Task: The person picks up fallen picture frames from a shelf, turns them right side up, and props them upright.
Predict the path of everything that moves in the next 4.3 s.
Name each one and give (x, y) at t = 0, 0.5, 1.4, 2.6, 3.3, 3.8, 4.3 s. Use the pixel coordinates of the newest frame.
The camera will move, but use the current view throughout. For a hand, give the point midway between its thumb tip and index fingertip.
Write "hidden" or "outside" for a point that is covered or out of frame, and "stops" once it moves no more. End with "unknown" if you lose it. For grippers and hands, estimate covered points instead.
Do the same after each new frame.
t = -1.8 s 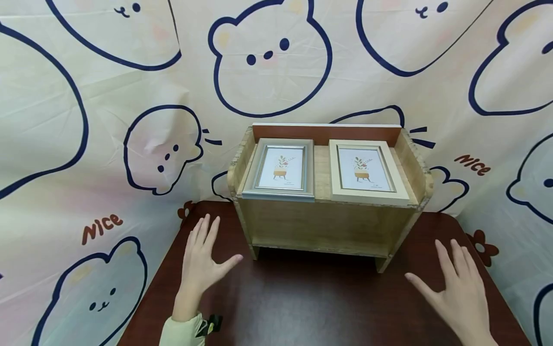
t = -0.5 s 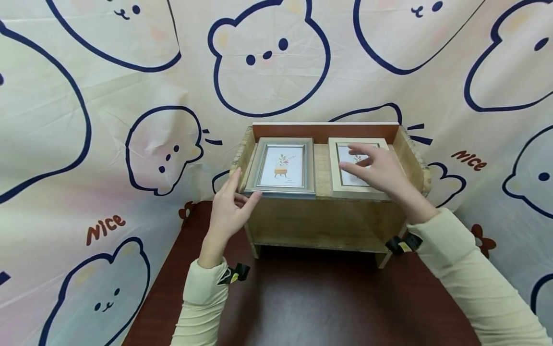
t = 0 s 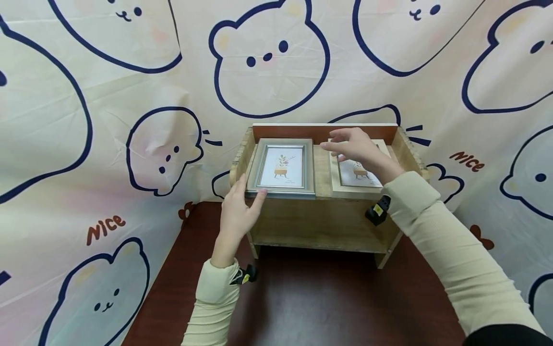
silver-gray picture frame: (282, 167) (282, 167) (282, 163) (282, 155) (283, 153) (285, 145) (284, 141)
left hand: (249, 182) (248, 182) (250, 183) (251, 187) (252, 175) (256, 170) (249, 161)
right hand: (320, 140) (308, 150) (306, 156) (306, 151) (308, 149) (309, 142) (310, 139)

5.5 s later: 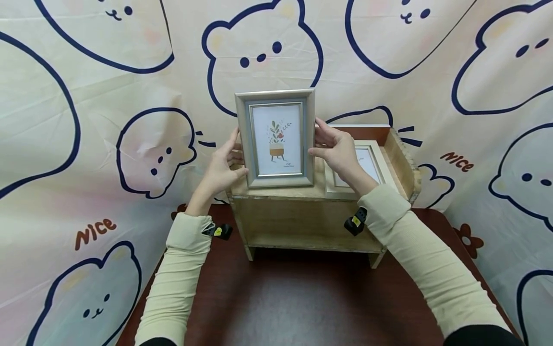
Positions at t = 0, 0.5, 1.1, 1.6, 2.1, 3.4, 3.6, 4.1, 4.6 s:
left hand: (238, 148) (239, 153) (240, 157) (239, 162) (243, 165) (255, 171) (255, 171) (257, 172) (262, 171)
right hand: (305, 132) (306, 103) (304, 100) (302, 98) (298, 99) (276, 107) (275, 107) (265, 113) (265, 114)

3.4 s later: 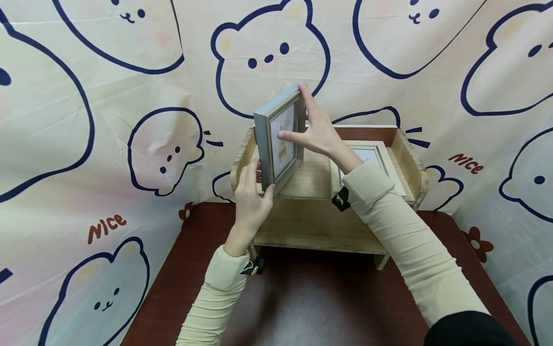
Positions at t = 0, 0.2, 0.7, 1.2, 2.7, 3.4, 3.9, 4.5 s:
silver-gray picture frame: (282, 137) (281, 138) (281, 136) (281, 135) (284, 137) (275, 138) (268, 139) (271, 139)
left hand: (261, 170) (262, 171) (263, 171) (269, 170) (266, 157) (249, 160) (245, 164) (247, 165)
right hand: (284, 108) (282, 107) (272, 113) (272, 115) (277, 117) (260, 118) (246, 122) (246, 123)

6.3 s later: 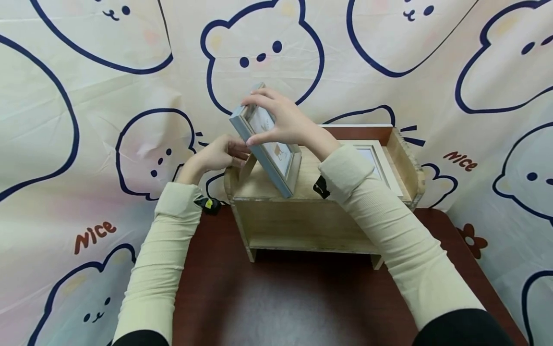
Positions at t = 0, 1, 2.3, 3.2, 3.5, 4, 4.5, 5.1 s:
left hand: (245, 158) (257, 151) (257, 149) (255, 149) (256, 148) (248, 151) (238, 145) (235, 141)
right hand: (239, 124) (241, 124) (248, 113) (258, 105) (262, 106) (277, 105) (285, 105) (286, 109)

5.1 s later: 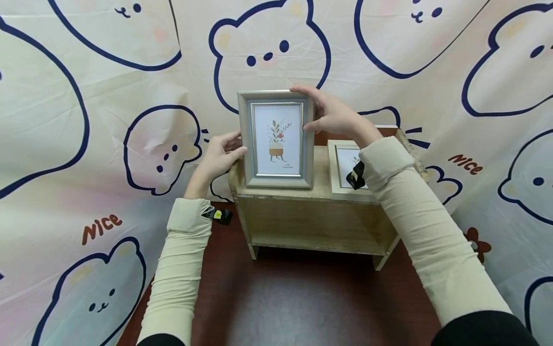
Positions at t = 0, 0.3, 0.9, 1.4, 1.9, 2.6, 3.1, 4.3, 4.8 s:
cream picture frame: (360, 168) (360, 168) (360, 168) (360, 168) (360, 168) (362, 169) (364, 165) (368, 150) (369, 149)
left hand: (241, 139) (239, 139) (235, 139) (291, 163) (336, 175) (337, 174) (341, 175) stops
right hand: (291, 108) (291, 108) (327, 118) (366, 143) (376, 153) (378, 158) (382, 157) (396, 135) (395, 128)

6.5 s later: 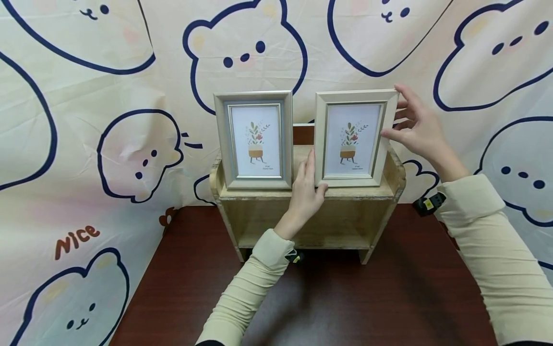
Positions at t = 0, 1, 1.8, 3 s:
right hand: (380, 108) (374, 103) (354, 100) (334, 107)

